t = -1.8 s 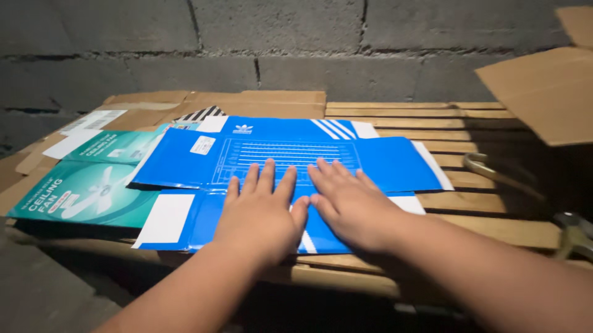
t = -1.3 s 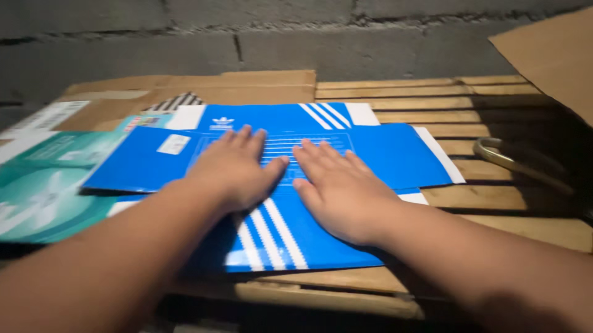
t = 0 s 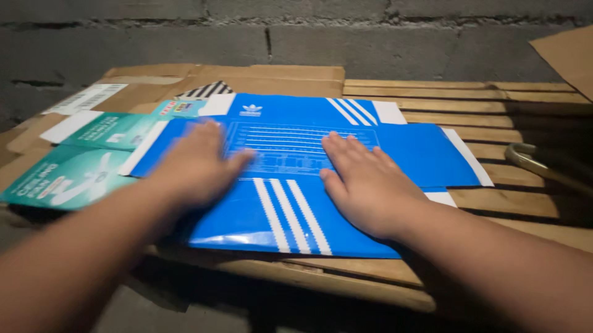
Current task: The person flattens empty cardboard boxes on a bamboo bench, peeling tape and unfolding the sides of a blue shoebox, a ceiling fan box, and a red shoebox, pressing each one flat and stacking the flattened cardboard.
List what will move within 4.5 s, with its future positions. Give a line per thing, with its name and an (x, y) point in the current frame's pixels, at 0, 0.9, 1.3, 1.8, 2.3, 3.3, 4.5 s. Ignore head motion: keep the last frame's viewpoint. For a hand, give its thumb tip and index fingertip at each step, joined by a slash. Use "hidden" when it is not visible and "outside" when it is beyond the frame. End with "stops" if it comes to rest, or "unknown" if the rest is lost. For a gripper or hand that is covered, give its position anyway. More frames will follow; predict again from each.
left hand: (242, 149)/(201, 128) (224, 135)/(187, 107) (317, 180)/(293, 138) (318, 179)/(295, 136) (314, 155)/(290, 136) (299, 139)/(263, 114) (307, 160)/(281, 126)
right hand: (324, 174)/(326, 137) (325, 176)/(327, 140) (323, 178)/(327, 141) (378, 165)/(405, 134) (335, 152)/(347, 126) (320, 159)/(329, 131) (314, 163)/(327, 128)

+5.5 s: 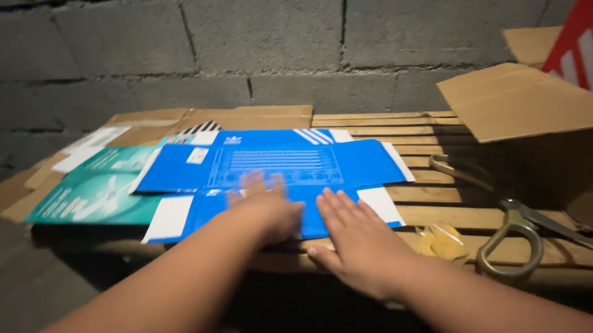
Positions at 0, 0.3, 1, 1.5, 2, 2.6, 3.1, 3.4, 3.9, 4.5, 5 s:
flattened blue Adidas shoebox: (273, 176) (273, 176) (273, 176) (273, 176) (273, 176) (273, 176) (273, 176) (273, 176) (277, 112) (220, 129) (287, 120)
left hand: (300, 209)/(275, 177) (323, 178)/(314, 161) (308, 192)/(303, 164) (306, 193)/(299, 165) (301, 197)/(297, 168) (244, 198)/(217, 170) (286, 190)/(278, 163) (281, 179)/(279, 172) (150, 107)/(105, 156) (197, 133)/(203, 127) (234, 136)/(249, 137)
right hand: (315, 250)/(323, 198) (334, 206)/(338, 215) (314, 202)/(312, 171) (324, 184)/(343, 156) (301, 197)/(311, 169) (319, 191)/(337, 164) (289, 210)/(296, 174) (286, 255)/(293, 187) (329, 142)/(299, 110) (342, 152)/(358, 126) (378, 145)/(360, 150)

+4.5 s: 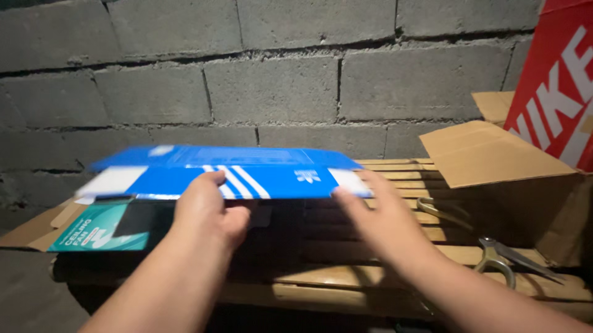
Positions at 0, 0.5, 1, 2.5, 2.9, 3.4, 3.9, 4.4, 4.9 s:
flattened blue Adidas shoebox: (236, 169) (295, 164) (343, 155) (281, 207) (278, 202) (273, 197) (292, 201) (274, 209) (297, 169)
bunch of flattened cartons with teal ceiling fan box: (116, 225) (116, 225) (116, 225) (161, 215) (169, 198) (162, 193) (158, 213) (145, 215) (148, 214)
left hand: (220, 172)/(224, 168) (250, 176)/(262, 177) (117, 244)/(98, 254) (160, 214)/(139, 232) (184, 201)/(176, 216) (180, 194)/(194, 202) (105, 227)/(105, 243) (88, 240)/(78, 262) (124, 225)/(109, 255)
right hand: (339, 193)/(353, 172) (370, 188)/(356, 192) (378, 178)/(370, 174) (322, 234)/(319, 237) (319, 234)/(317, 236) (321, 230)/(316, 233) (333, 226)/(324, 229) (319, 236)/(312, 243) (343, 197)/(335, 196)

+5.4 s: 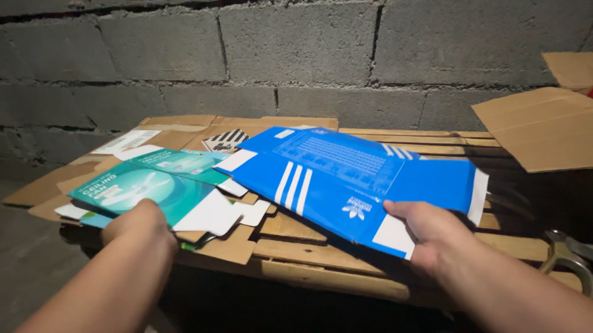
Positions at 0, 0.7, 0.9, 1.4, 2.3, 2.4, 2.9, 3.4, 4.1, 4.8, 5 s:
flattened blue Adidas shoebox: (341, 169) (223, 171) (219, 181) (229, 185) (230, 232) stops
bunch of flattened cartons with teal ceiling fan box: (153, 185) outside outside (12, 205) (193, 124) (218, 123) (199, 186) (186, 183) (207, 176) stops
left hand: (154, 205)/(133, 218) outside outside outside (168, 167)/(170, 157) (191, 164)/(195, 162) (194, 209)/(187, 208) (182, 201)/(152, 221) (230, 186)/(224, 167) (228, 177)/(204, 160) (222, 181)/(194, 170)
right hand: (384, 203)/(373, 205) (284, 190)/(282, 194) (283, 207)/(287, 206) (285, 210)/(284, 213) (283, 172)/(278, 169) (297, 166)/(291, 163) (278, 221)/(279, 216) (286, 220)/(287, 200) (235, 197)/(245, 166) (245, 208)/(254, 180) (246, 208)/(253, 180)

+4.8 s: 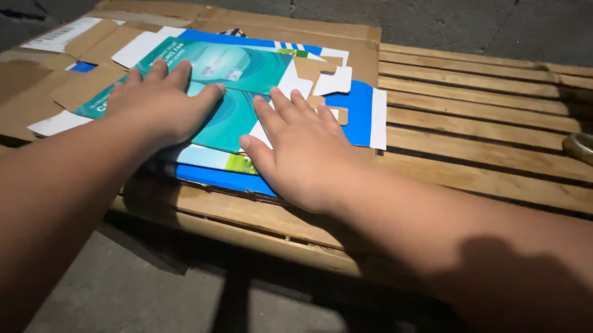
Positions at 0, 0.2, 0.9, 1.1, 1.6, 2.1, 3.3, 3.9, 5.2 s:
left hand: (223, 91)/(186, 60) (213, 96)/(172, 76) (191, 106)/(171, 86) (187, 106)/(172, 84) (240, 91)/(248, 78) (247, 98)/(246, 68) (223, 94)/(211, 64) (259, 99)/(235, 64) (261, 127)/(251, 99)
right hand: (248, 142)/(262, 98) (250, 142)/(261, 98) (228, 191)/(249, 100) (226, 187)/(250, 99) (252, 128)/(259, 91) (259, 123)/(277, 77) (246, 152)/(261, 98) (264, 177)/(287, 115) (306, 238)/(302, 164)

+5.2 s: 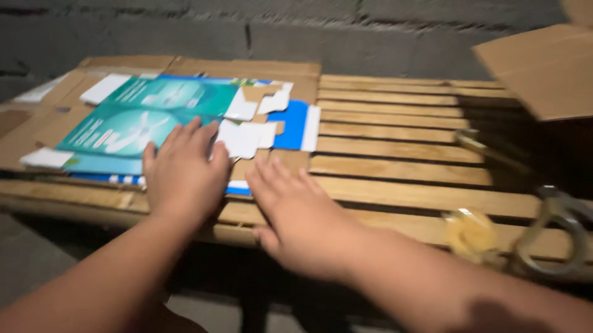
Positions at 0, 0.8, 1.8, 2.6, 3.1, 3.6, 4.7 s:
left hand: (219, 147)/(210, 126) (373, 147)/(357, 106) (483, 132)/(456, 75) (545, 122)/(516, 55) (549, 120)/(515, 50) (558, 117)/(530, 41) outside
right hand: (261, 231)/(253, 172) (366, 257)/(367, 176) (470, 228)/(486, 133) (524, 198)/(544, 94) (525, 198)/(547, 90) (527, 193)/(553, 82) outside

